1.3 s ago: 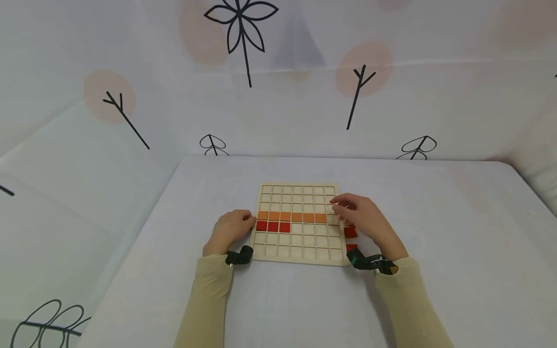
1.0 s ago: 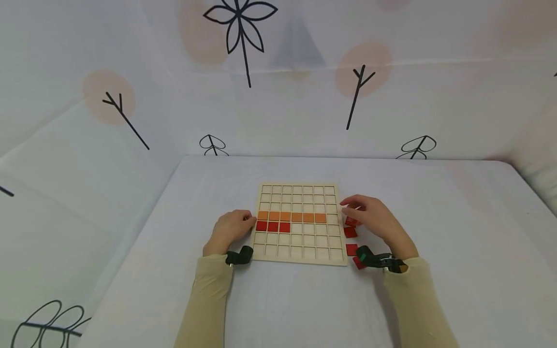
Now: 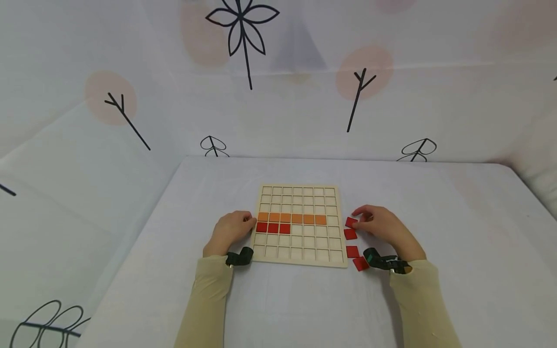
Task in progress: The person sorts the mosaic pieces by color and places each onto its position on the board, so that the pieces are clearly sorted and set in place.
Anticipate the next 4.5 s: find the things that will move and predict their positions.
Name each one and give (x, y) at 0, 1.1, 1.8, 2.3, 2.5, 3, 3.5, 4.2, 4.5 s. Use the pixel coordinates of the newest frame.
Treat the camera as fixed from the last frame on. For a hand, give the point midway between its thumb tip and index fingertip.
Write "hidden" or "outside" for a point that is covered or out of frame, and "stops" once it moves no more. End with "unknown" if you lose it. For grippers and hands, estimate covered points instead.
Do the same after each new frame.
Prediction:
red square tile: (352, 222) (353, 218) (352, 212) (346, 211) (342, 212) (330, 218) (319, 222) (308, 226) (305, 227)
right hand: (361, 222) (364, 222) (363, 216) (355, 216) (351, 217) (339, 221) (328, 225) (316, 229) (313, 230)

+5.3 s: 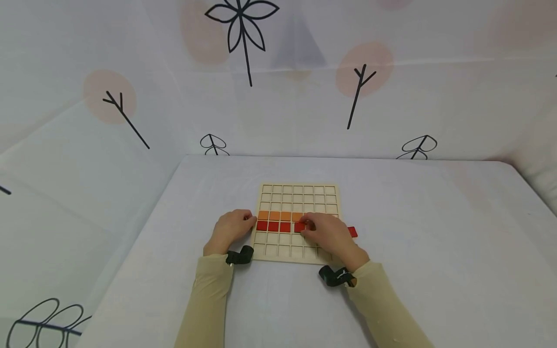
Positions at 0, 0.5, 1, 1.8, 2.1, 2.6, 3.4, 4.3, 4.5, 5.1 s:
right hand: (309, 231) (307, 231) (307, 231) (306, 230) (307, 229) (313, 225) (342, 216) (360, 222) (361, 223) (360, 231)

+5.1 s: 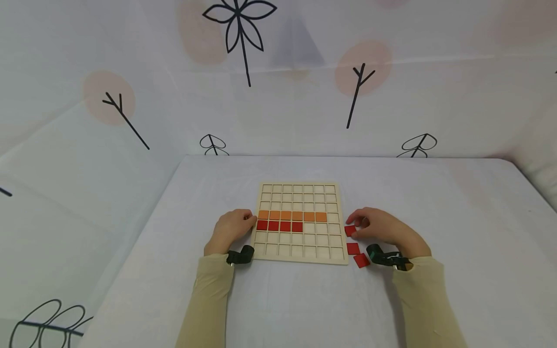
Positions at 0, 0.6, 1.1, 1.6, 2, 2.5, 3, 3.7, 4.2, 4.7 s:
red square tile: (351, 230) (349, 225) (350, 221) (348, 215) (342, 214) (332, 214) (323, 216) (316, 222) (312, 225) (311, 226)
right hand: (359, 231) (359, 228) (359, 226) (356, 219) (350, 218) (340, 217) (332, 221) (324, 226) (320, 228) (318, 229)

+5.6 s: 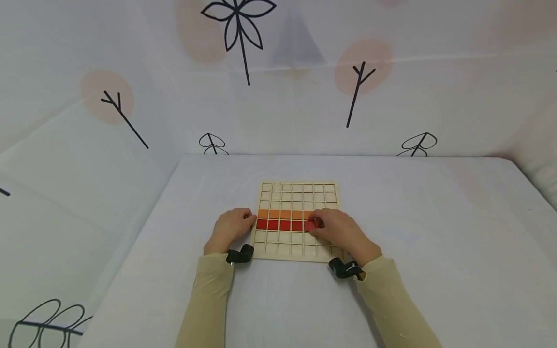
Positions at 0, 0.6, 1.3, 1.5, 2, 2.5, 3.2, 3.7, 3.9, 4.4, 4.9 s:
red square tile: (360, 258) (360, 258) (360, 258) (360, 258) (360, 258) (360, 258) (358, 262) (361, 264) (360, 263) (359, 256) (357, 246)
right hand: (319, 229) (318, 228) (321, 221) (325, 219) (338, 223) (353, 239) (364, 258) (370, 265) (370, 265) (367, 259) (368, 249)

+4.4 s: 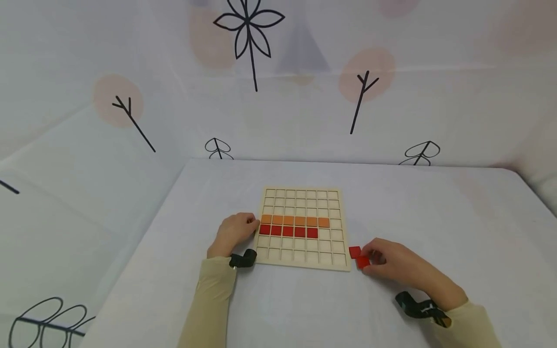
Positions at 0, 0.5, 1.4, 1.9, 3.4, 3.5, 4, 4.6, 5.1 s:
red square tile: (363, 261) (361, 251) (353, 249) (345, 246) (326, 231) stops
right hand: (370, 265) (371, 255) (360, 253) (352, 249) (335, 236) stops

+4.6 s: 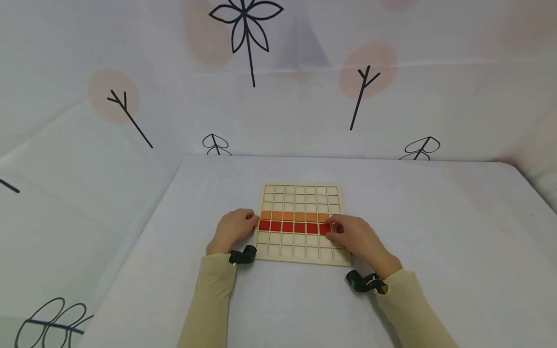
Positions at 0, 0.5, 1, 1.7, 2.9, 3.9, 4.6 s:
right hand: (334, 234) (335, 234) (333, 233) (333, 230) (351, 233) (359, 245) (363, 245)

